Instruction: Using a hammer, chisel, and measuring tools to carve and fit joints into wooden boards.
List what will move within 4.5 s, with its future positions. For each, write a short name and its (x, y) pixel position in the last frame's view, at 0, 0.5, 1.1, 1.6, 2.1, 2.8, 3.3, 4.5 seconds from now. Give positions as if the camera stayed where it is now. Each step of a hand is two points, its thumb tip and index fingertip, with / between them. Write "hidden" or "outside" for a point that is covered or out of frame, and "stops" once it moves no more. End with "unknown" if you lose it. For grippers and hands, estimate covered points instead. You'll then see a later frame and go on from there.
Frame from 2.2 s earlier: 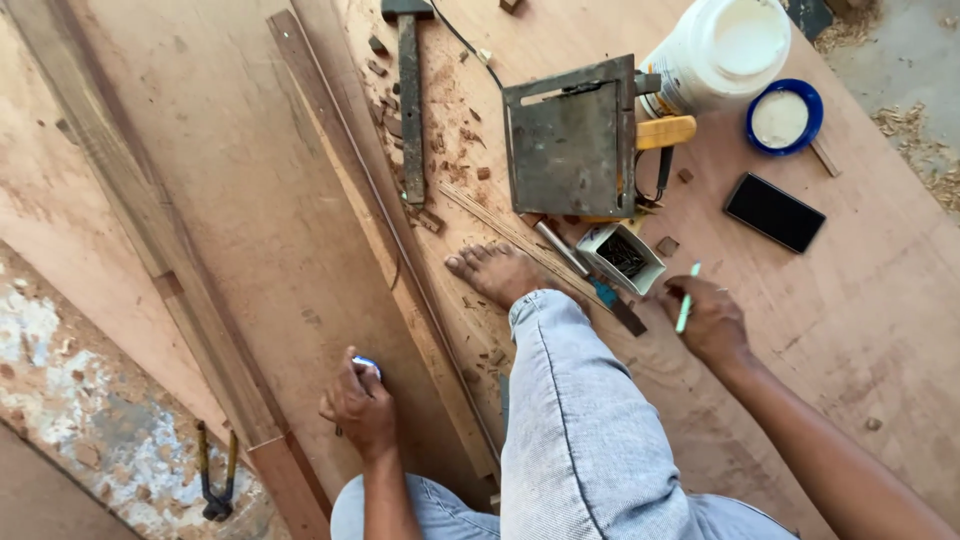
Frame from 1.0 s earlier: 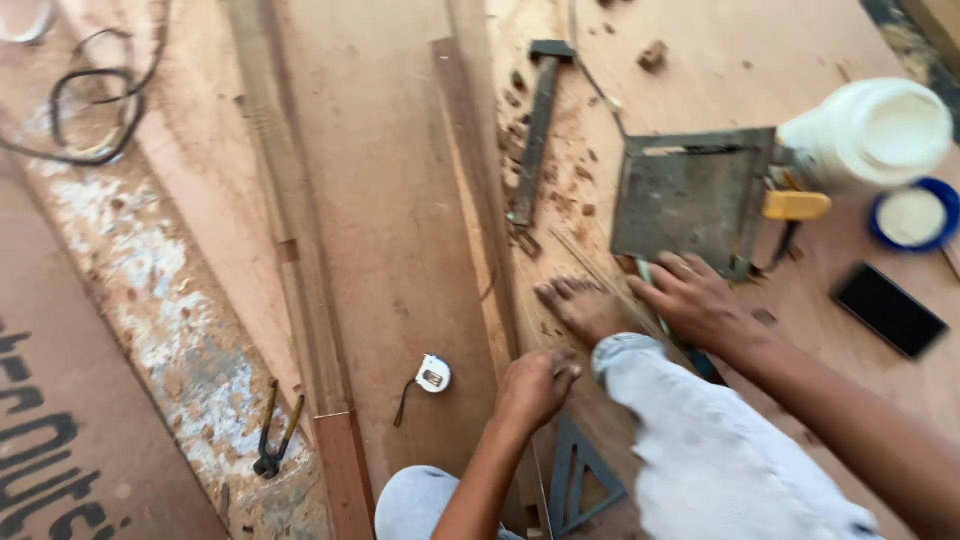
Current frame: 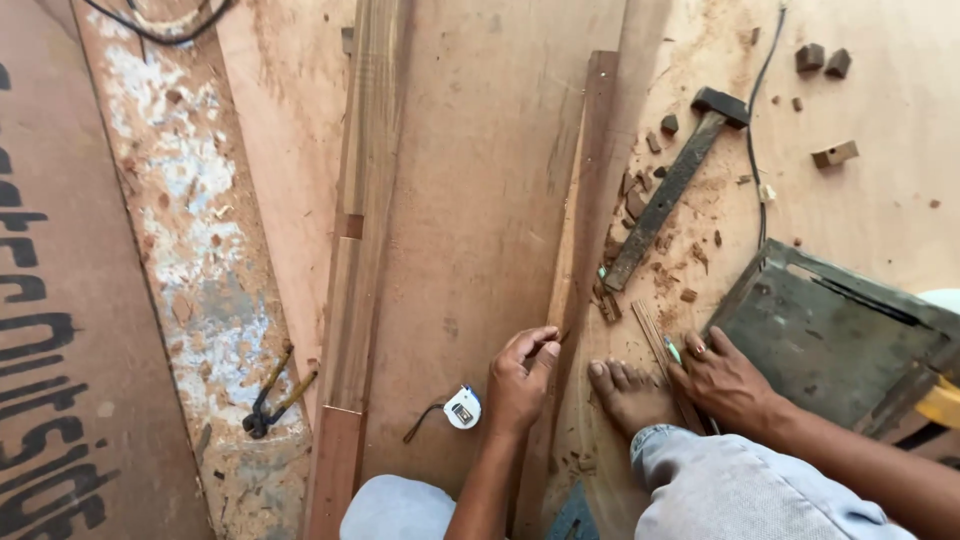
light green pen: (674, 353) (673, 357) (594, 194) (591, 191) (596, 190) (599, 194) (596, 194) (662, 202)
small dark wood block: hidden hidden (565, 203) (561, 196) (575, 184) (570, 194) stops
left hand: (553, 344)/(552, 331) (539, 324)/(539, 313) (537, 213)/(535, 200) (560, 208)/(549, 181) (542, 204)/(539, 184) (536, 207)/(534, 173) (539, 198)/(529, 159) (570, 203)/(546, 170)
right hand: (694, 383)/(674, 357) (697, 387)/(671, 356) (567, 227)/(573, 185) (566, 220)/(566, 168) (575, 204)/(569, 176) (576, 225)/(577, 169) (575, 228)/(571, 171) (640, 191)/(636, 172)

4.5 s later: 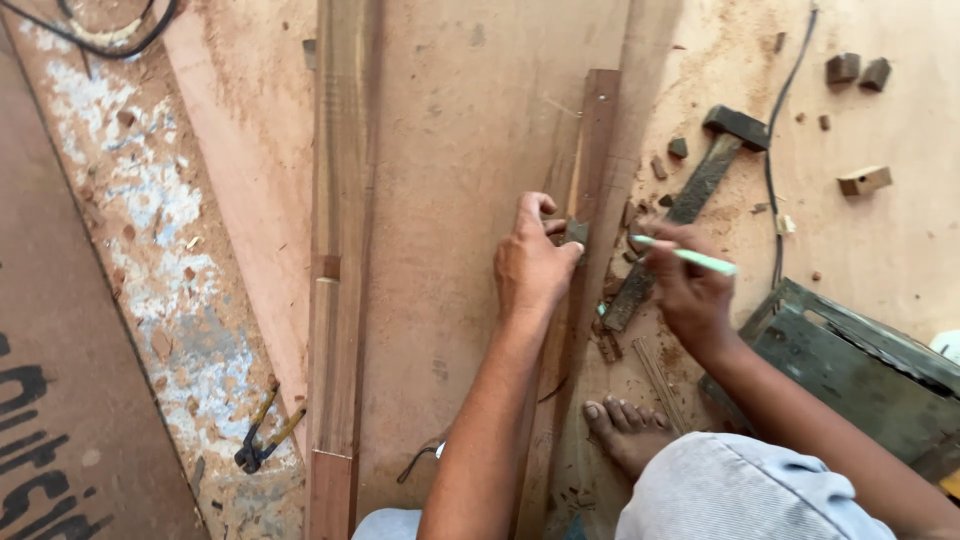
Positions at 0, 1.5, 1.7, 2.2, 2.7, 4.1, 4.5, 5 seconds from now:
light green pen: (686, 255) (623, 268) (614, 286) (654, 244) (648, 234) (642, 273) (622, 313) (681, 289)
small dark wood block: (576, 234) (578, 235) (577, 233) (561, 250) (486, 320) (492, 317) (571, 316) (642, 291)
left hand: (575, 245)/(547, 205) (573, 244)/(546, 221) (572, 244)/(546, 220) (552, 264)/(527, 244) (478, 331)/(456, 322) (495, 334)/(457, 305) (574, 354)/(537, 311) (463, 463)/(439, 414)
right hand: (659, 241)/(655, 215) (602, 253)/(602, 232) (602, 269)/(598, 252) (623, 242)/(620, 227) (611, 235)/(611, 225) (611, 265)/(608, 254) (598, 328)/(584, 292) (679, 319)/(667, 297)

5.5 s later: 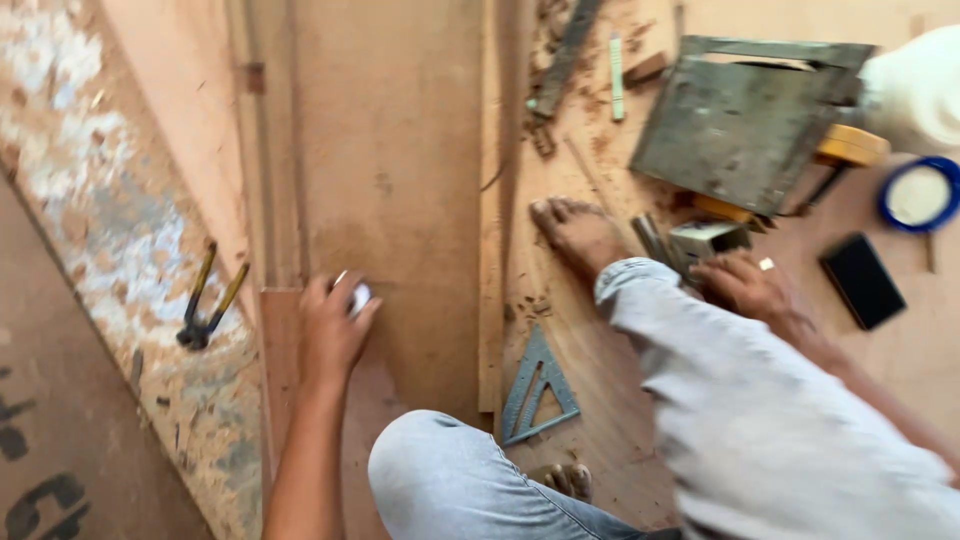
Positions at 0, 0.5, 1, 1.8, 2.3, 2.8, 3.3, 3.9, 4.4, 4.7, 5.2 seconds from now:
white tape measure: (357, 297) (351, 345) (329, 403) (344, 395) (352, 396) hidden hidden hidden hidden hidden hidden
chisel with silver handle and blue neck: (660, 252) (662, 278) (636, 229) (584, 132) outside outside outside outside outside outside outside
dark hammer: (567, 52) (567, 52) (567, 52) (567, 52) (567, 52) (567, 52) (567, 52) (567, 52) (565, 16) (596, 10) outside
left hand: (379, 303)/(362, 275) (367, 350)/(352, 323) (348, 406)/(341, 383) (380, 402)/(365, 384) (387, 384)/(367, 374) (370, 387)/(339, 361) outside outside outside outside outside
right hand: (555, 224)/(539, 202) (557, 226)/(529, 197) (528, 214)/(510, 198) (525, 137)/(533, 124) outside outside outside (510, 64)/(554, 10) (519, 84)/(560, 30) (576, 38)/(586, 27) outside

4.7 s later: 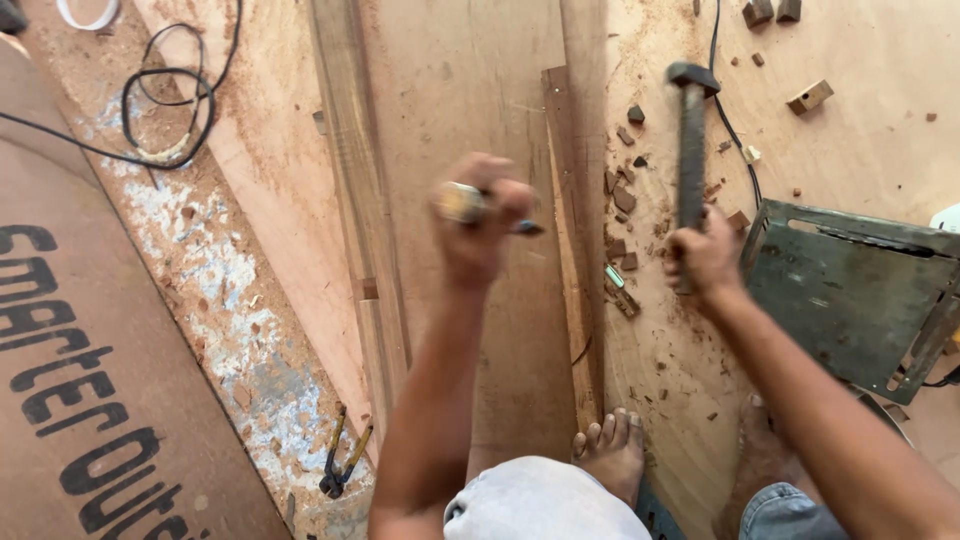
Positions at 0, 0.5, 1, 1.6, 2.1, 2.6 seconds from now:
chisel with silver handle and blue neck: (487, 212) (588, 214) (589, 200) (604, 204) (592, 202) (578, 204)
dark hammer: (690, 165) (840, 164) (906, 179) (909, 162) (751, 188) (740, 165)
left hand: (510, 191)/(515, 203) (646, 207)/(597, 225) (642, 192)/(623, 210) (651, 198)/(620, 214) (646, 201)/(623, 206) (626, 198)/(612, 206)
right hand: (673, 231)/(682, 212) (763, 230)/(789, 205) (800, 228)/(825, 225) (794, 219)/(853, 205) (798, 189)/(821, 175) (728, 220)/(749, 210)

